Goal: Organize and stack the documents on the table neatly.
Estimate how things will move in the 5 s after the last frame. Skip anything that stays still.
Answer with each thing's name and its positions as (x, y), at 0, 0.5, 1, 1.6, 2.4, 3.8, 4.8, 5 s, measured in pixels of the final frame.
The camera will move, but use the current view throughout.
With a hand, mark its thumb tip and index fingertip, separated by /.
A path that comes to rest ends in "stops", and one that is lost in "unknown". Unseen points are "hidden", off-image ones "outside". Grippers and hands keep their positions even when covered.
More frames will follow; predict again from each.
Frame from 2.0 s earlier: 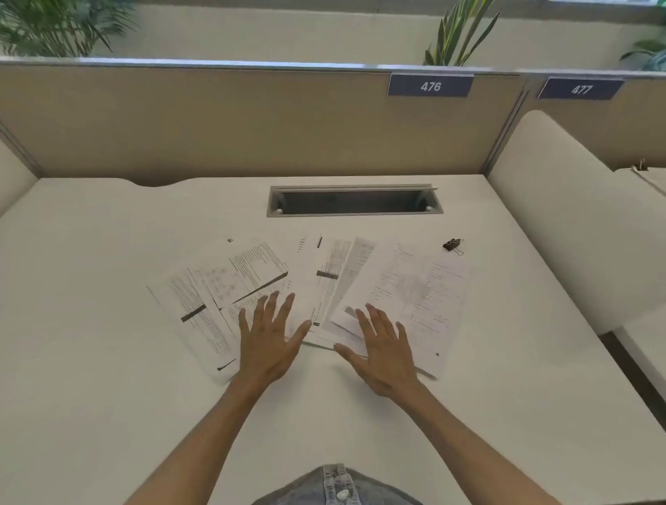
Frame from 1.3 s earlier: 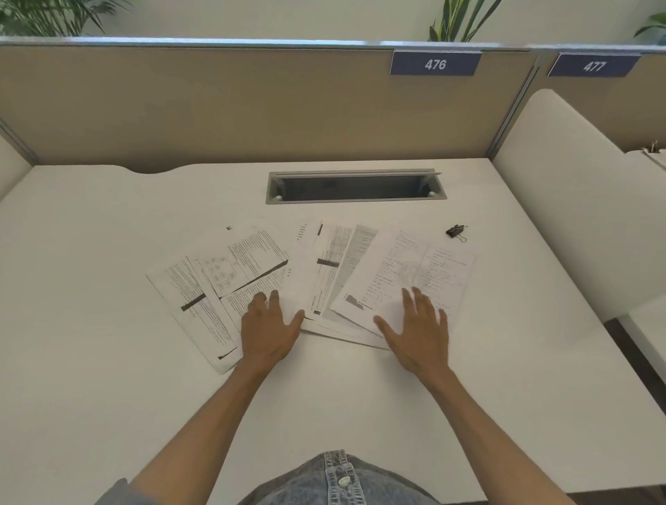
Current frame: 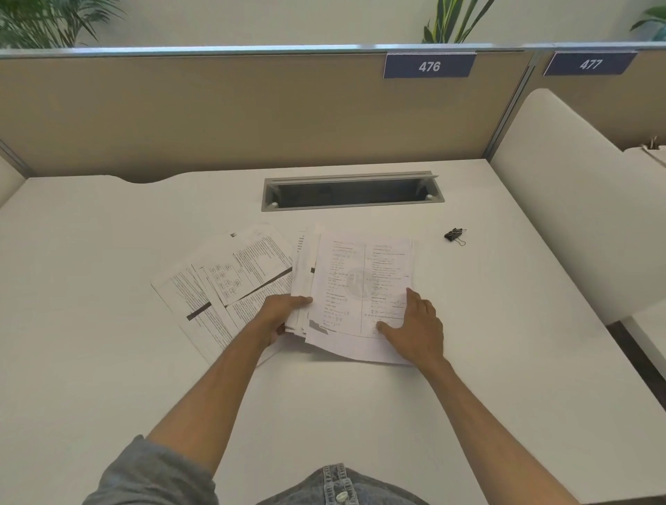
stack of white papers: (357, 294) (352, 285) (358, 246) (339, 236) (353, 263) (353, 261) (340, 266) (340, 266)
printed sheet with diagram: (256, 287) (256, 287) (256, 287) (256, 287) (256, 287) (254, 295) (266, 266) hidden
left hand: (312, 305)/(307, 305) (317, 306)/(316, 279) (313, 298)/(319, 275) (306, 232)/(305, 219) (326, 260)/(325, 242) (250, 286)/(238, 306) (280, 297)/(279, 268) (273, 268)/(294, 263)
right hand: (378, 321)/(412, 288) (387, 295)/(419, 279) (399, 255)/(393, 251) (381, 251)/(378, 250) (379, 260)/(387, 243) (391, 284)/(386, 284) (380, 282)/(376, 282) (380, 282)/(377, 278)

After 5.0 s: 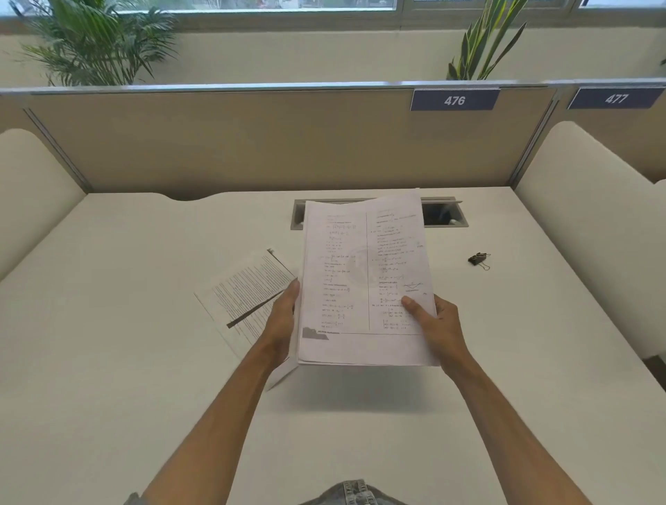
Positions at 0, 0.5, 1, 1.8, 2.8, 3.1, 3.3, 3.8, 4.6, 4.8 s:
stack of white papers: (367, 281) (377, 272) (361, 290) (368, 292) (362, 279) (362, 284) (363, 296) stops
printed sheet with thick dark bar: (253, 307) (253, 307) (253, 307) (255, 317) (282, 254) hidden hidden hidden hidden hidden
printed sheet with thin dark bars: hidden hidden hidden hidden (243, 299) (243, 299) (243, 299) (258, 310) (266, 308) (271, 301)
left hand: (304, 280)/(324, 276) (334, 293)/(339, 268) (313, 296)/(315, 286) (252, 341)/(239, 351) (272, 278)/(282, 268) (306, 285)/(320, 271) (317, 297)/(324, 278) (239, 318)/(214, 329) (249, 332)/(235, 329) (261, 320)/(254, 300)
right hand: (404, 299)/(402, 296) (411, 295)/(396, 290) (401, 291)/(398, 284) (407, 291)/(403, 284) (403, 277)/(399, 269) (402, 283)/(399, 272) (399, 291)/(407, 278) (402, 298)/(402, 288) stops

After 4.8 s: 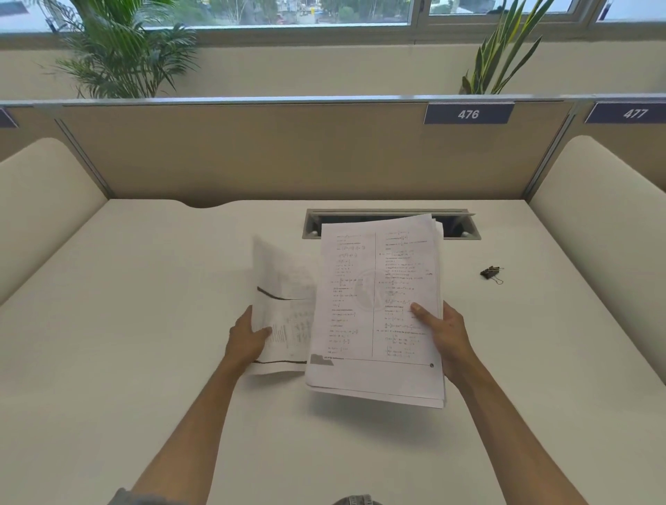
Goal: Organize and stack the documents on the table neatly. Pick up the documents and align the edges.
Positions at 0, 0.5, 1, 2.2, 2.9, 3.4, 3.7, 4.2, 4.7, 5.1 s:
stack of white papers: (377, 309) (370, 295) (374, 303) (364, 274) (365, 287) (362, 288) (360, 288) (363, 288) (363, 294) (372, 258)
printed sheet with thin dark bars: (283, 310) (304, 271) hidden hidden hidden hidden hidden hidden hidden hidden
left hand: (272, 328)/(265, 308) (320, 320)/(328, 309) (324, 309)/(340, 304) (342, 265)/(341, 239) (338, 222)/(330, 209) (309, 229)/(315, 221) (281, 223)/(300, 220) (285, 206)/(314, 218) (336, 293)/(332, 265) (336, 235)/(338, 225)
right hand: (413, 305)/(411, 297) (411, 291)/(409, 284) (413, 301)/(415, 287) (400, 273)/(409, 259) (394, 274)/(404, 256) (391, 276)/(400, 259) (390, 278)/(400, 261) (393, 276)/(404, 260) (393, 280)/(397, 272) (407, 238)/(411, 232)

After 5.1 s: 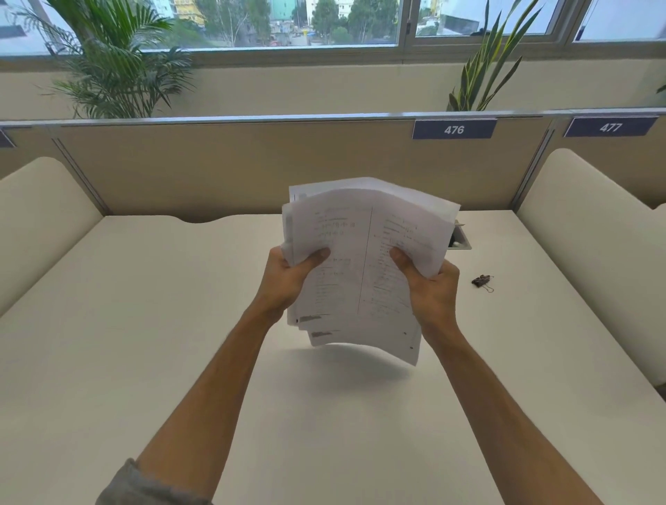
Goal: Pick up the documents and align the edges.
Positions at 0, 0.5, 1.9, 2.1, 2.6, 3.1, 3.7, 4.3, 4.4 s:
stack of white papers: (363, 269) (359, 297) (360, 295) (363, 286) (360, 293) (358, 300) (332, 262) (354, 288) (355, 298)
left hand: (328, 247)/(330, 238) (333, 295)/(324, 276) (336, 314)/(334, 302) (337, 309)/(332, 295) (332, 277)/(335, 269) (332, 305)/(335, 301) (318, 283)/(311, 268) (286, 260)/(301, 259) (303, 291)/(312, 278)
right hand: (396, 248)/(400, 243) (386, 296)/(395, 279) (381, 314)/(381, 313) (379, 311)/(382, 305) (388, 279)/(390, 273) (383, 307)/(382, 310) (378, 314)/(377, 302) (413, 300)/(411, 286) (411, 302)/(408, 289)

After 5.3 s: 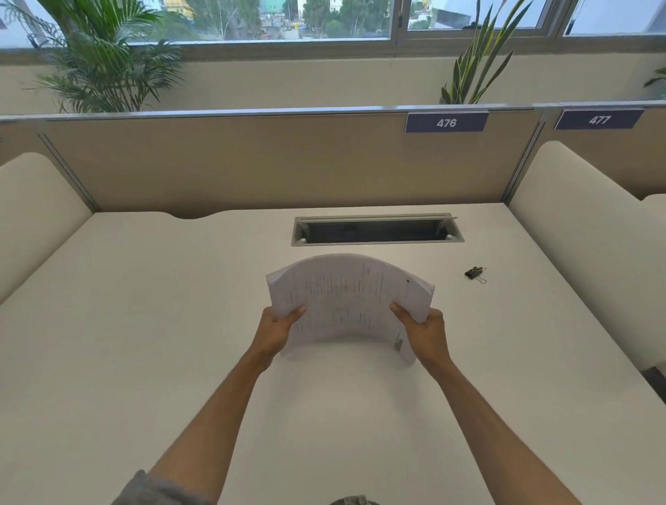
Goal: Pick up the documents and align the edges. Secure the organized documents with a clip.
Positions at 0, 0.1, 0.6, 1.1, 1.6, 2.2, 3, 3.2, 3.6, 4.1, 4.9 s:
stack of white papers: (350, 302) (352, 307) (360, 303) (374, 286) (372, 297) (363, 298) (354, 300) (351, 304) (352, 306) (355, 311) (361, 309)
black binder clip: (475, 273) (475, 273) (475, 273) (475, 273) (475, 273) (475, 273) (475, 273) (475, 273) (471, 268) (471, 269) (439, 250)
left hand: (304, 307)/(303, 296) (301, 300)/(303, 296) (315, 271)/(317, 274) (280, 236)/(289, 218) (280, 228)/(294, 214) (290, 242)/(308, 234) (306, 245)/(315, 239) (304, 251)/(312, 246) (306, 256)/(314, 254) (309, 261)/(317, 255) (321, 255)/(331, 250)
right hand: (395, 306)/(394, 305) (398, 296)/(400, 297) (383, 271)/(376, 265) (407, 262)/(398, 260) (406, 277)/(399, 276) (399, 281)/(392, 281) (409, 273)/(414, 276) (450, 265)/(453, 268) (475, 266)/(481, 270) (479, 265)/(479, 274) (445, 255)/(444, 256)

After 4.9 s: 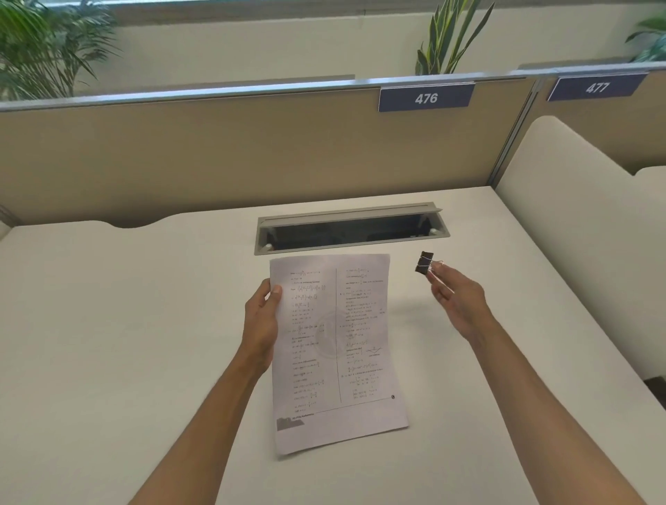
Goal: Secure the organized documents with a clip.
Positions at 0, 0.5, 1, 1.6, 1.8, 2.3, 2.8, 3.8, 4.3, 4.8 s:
stack of white papers: (335, 349) (337, 356) (337, 361) (343, 368) (345, 368) (347, 367) (346, 365) (324, 337) (319, 307) (240, 305)
black binder clip: (425, 262) (375, 267) (326, 265) (321, 264) (322, 265) (322, 269) (316, 262) (256, 242) (268, 217) (184, 227)
left hand: (282, 284)/(293, 276) (288, 286)/(300, 281) (296, 288)/(306, 281) (303, 291)/(314, 282) (305, 291)/(317, 282) (306, 286)/(318, 278) (302, 285)/(314, 273) (248, 271)/(267, 261) (265, 366)/(267, 333) (198, 361)/(199, 334)
right hand: (432, 268)/(430, 265) (384, 256)/(382, 249) (335, 261)/(333, 248) (324, 254)/(320, 249) (324, 254)/(316, 249) (320, 257)/(316, 254) (320, 291)/(324, 209) (366, 347)/(359, 344) (356, 310)/(353, 307) (299, 337)/(306, 322)

